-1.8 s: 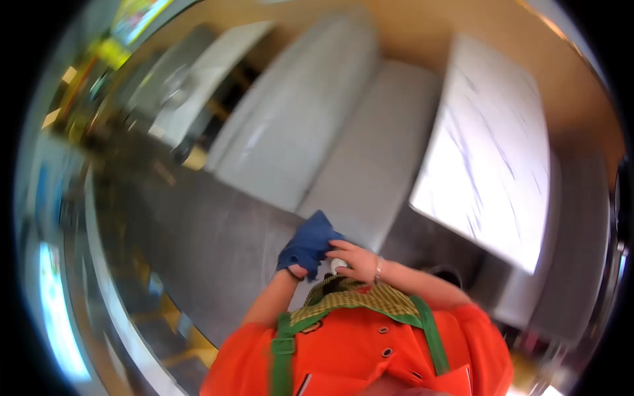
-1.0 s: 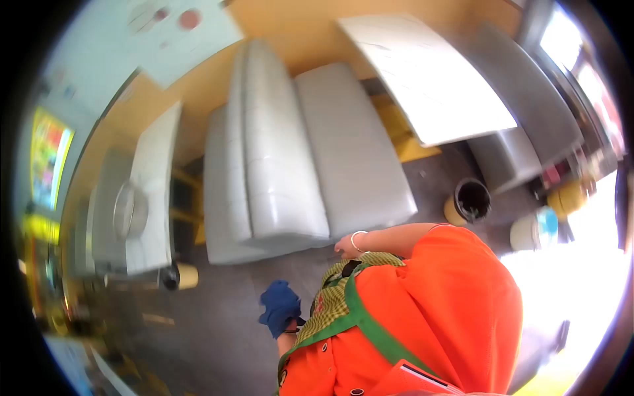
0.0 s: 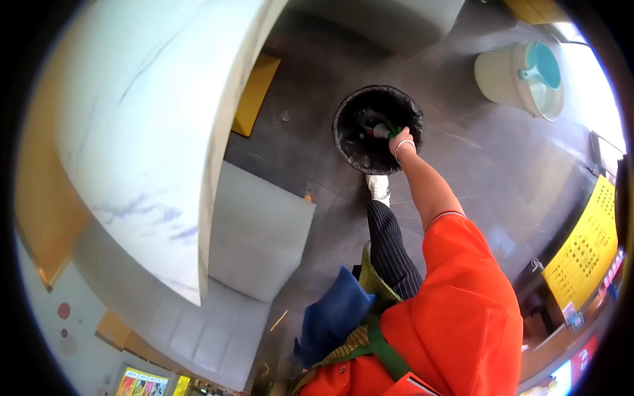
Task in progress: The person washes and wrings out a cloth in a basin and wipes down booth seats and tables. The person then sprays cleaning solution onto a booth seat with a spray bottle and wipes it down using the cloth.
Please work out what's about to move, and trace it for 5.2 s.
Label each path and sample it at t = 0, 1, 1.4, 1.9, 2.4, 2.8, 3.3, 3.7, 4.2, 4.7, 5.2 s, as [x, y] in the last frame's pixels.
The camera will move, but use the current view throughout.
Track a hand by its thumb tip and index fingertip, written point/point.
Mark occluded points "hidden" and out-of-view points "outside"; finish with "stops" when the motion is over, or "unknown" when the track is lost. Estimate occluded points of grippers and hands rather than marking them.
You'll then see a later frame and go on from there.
blue cloth: [332, 317] [326, 320] outside [581, 313] [618, 213] [561, 110] hidden outside outside outside hidden
white spray bottle with green nozzle: [381, 132] [388, 191] hidden hidden hidden hidden hidden hidden hidden hidden hidden
left hand: [325, 317]/[303, 295] [350, 336]/[325, 298] outside/[378, 382] [594, 308]/[608, 286] unknown
right hand: [394, 141]/[402, 133] [412, 189]/[418, 171] outside unknown

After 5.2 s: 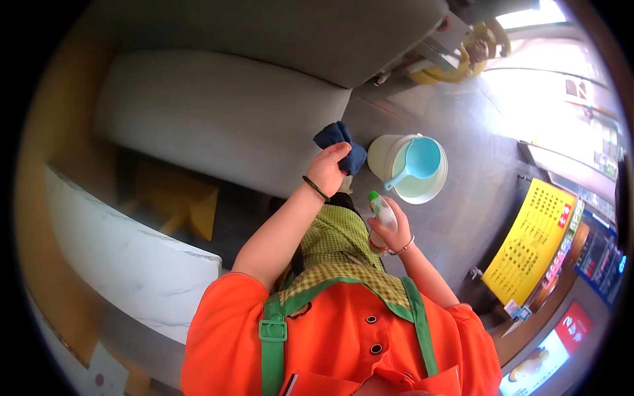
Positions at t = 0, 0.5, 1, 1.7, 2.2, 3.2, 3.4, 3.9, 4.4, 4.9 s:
blue cloth: [341, 146] [418, 236] [441, 286] [270, 120] [378, 171] [182, 129] [198, 126] [156, 77] [184, 61] [227, 67]
white spray bottle with green nozzle: [382, 222] [429, 282] [438, 298] [383, 251] [376, 252] [200, 164] [192, 168] [132, 178] [153, 149] [178, 166]
left hand: [343, 146]/[346, 144] [422, 246]/[424, 245] [436, 272]/[427, 266] [264, 109]/[252, 105] [372, 152]/[378, 148] [214, 164]/[191, 135] [196, 178]/[185, 155] [138, 173]/[133, 174] [146, 155]/[150, 159] [165, 171]/[169, 177]
right hand: [372, 222]/[376, 203] [422, 281]/[425, 267] [430, 304]/[434, 293] [375, 257]/[378, 240] [365, 256]/[369, 244] [248, 114]/[244, 108] [199, 102]/[197, 113] [163, 57]/[165, 55] [166, 49]/[174, 41] [237, 59]/[232, 53]

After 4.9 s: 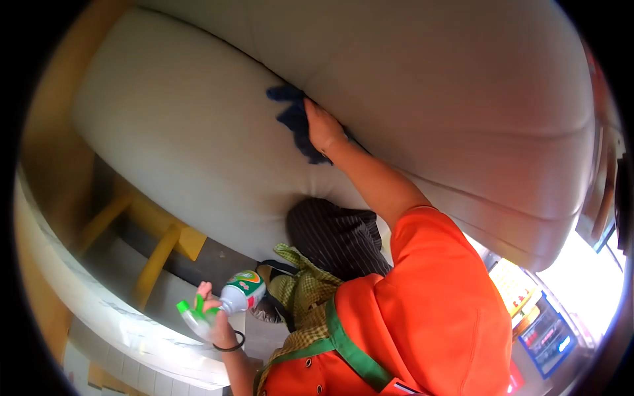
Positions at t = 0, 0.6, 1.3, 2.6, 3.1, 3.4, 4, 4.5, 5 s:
blue cloth: [296, 119] [427, 223] [378, 196] hidden hidden hidden [39, 241] [40, 231] [42, 235]
white spray bottle with green nozzle: [235, 296] [258, 298] [291, 313] hidden hidden hidden hidden hidden hidden
left hand: [221, 309]/[219, 304] [250, 310]/[226, 285] [300, 320]/[284, 309] unknown
right hand: [316, 116]/[309, 99] [432, 224]/[430, 217] [385, 207]/[381, 192] unknown

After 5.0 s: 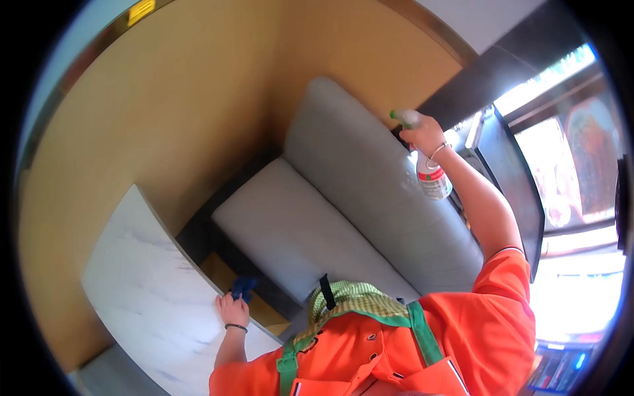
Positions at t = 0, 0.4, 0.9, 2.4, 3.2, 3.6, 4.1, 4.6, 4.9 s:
blue cloth: [243, 288] [249, 291] [298, 291] [373, 313] [352, 336] [333, 332] [318, 323] stops
white spray bottle with green nozzle: [430, 167] [492, 245] [508, 293] [495, 339] [484, 321] [470, 293] [455, 268] [437, 239] [418, 204]
left hand: [242, 301]/[240, 299] [243, 301]/[241, 297] [292, 304]/[284, 295] [370, 319]/[366, 310] [346, 346]/[341, 339] [331, 340]/[326, 334] [319, 332]/[314, 326] [320, 334]/[318, 329] [322, 335]/[319, 333]
right hand: [404, 134]/[404, 129] [478, 215]/[479, 213] [503, 269]/[502, 266] [501, 321]/[501, 318] [483, 310]/[485, 306] [468, 279]/[469, 277] [453, 247]/[454, 243] [428, 213]/[430, 209] [399, 175]/[403, 170]

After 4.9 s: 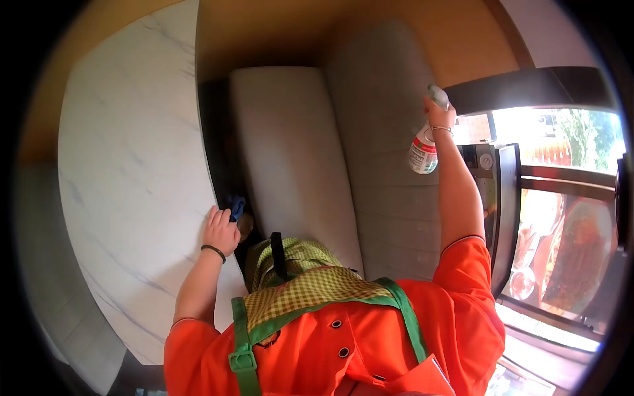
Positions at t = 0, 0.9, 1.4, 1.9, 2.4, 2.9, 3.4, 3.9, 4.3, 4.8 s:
blue cloth: [236, 207] [237, 207] [235, 208] [236, 208] [238, 208] [288, 283] [342, 291] [429, 277] [436, 260] [438, 259]
white spray bottle with green nozzle: [426, 144] [408, 108] [417, 152] [411, 185] [407, 223] [305, 305] [311, 327] [317, 225] [331, 194] [335, 169]
left hand: [235, 229]/[233, 226] [239, 228]/[235, 227] [236, 229]/[233, 226] [235, 227]/[232, 224] [232, 219]/[230, 216] [312, 306]/[304, 280] [317, 317]/[318, 294] [327, 196]/[320, 191] [338, 162]/[332, 159] [340, 140]/[335, 136]
right hand: [425, 99]/[429, 102] [387, 69]/[394, 68] [388, 115]/[395, 119] [389, 155]/[394, 149] [391, 197]/[397, 189] [306, 303]/[304, 283] [357, 294]/[355, 286] [448, 283]/[453, 277] [447, 259]/[453, 253] [444, 261]/[453, 256]

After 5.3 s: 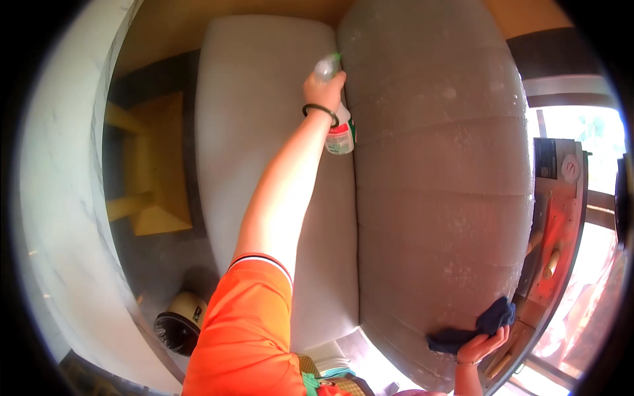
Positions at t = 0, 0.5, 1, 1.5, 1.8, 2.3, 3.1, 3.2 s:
blue cloth: [479, 326] [478, 326] outside outside outside outside outside outside
white spray bottle with green nozzle: [338, 122] [348, 229] [341, 326] [344, 382] outside [343, 393] [321, 378] [320, 377]
left hand: [345, 75]/[337, 75] [376, 206]/[369, 200] [366, 312]/[361, 304] [365, 377]/[360, 371] [378, 391]/[373, 387] [363, 391]/[363, 390] [340, 376]/[341, 374] [338, 375]/[340, 373]
right hand: [487, 333]/[502, 325] [489, 329]/[501, 322] outside outside outside outside outside outside

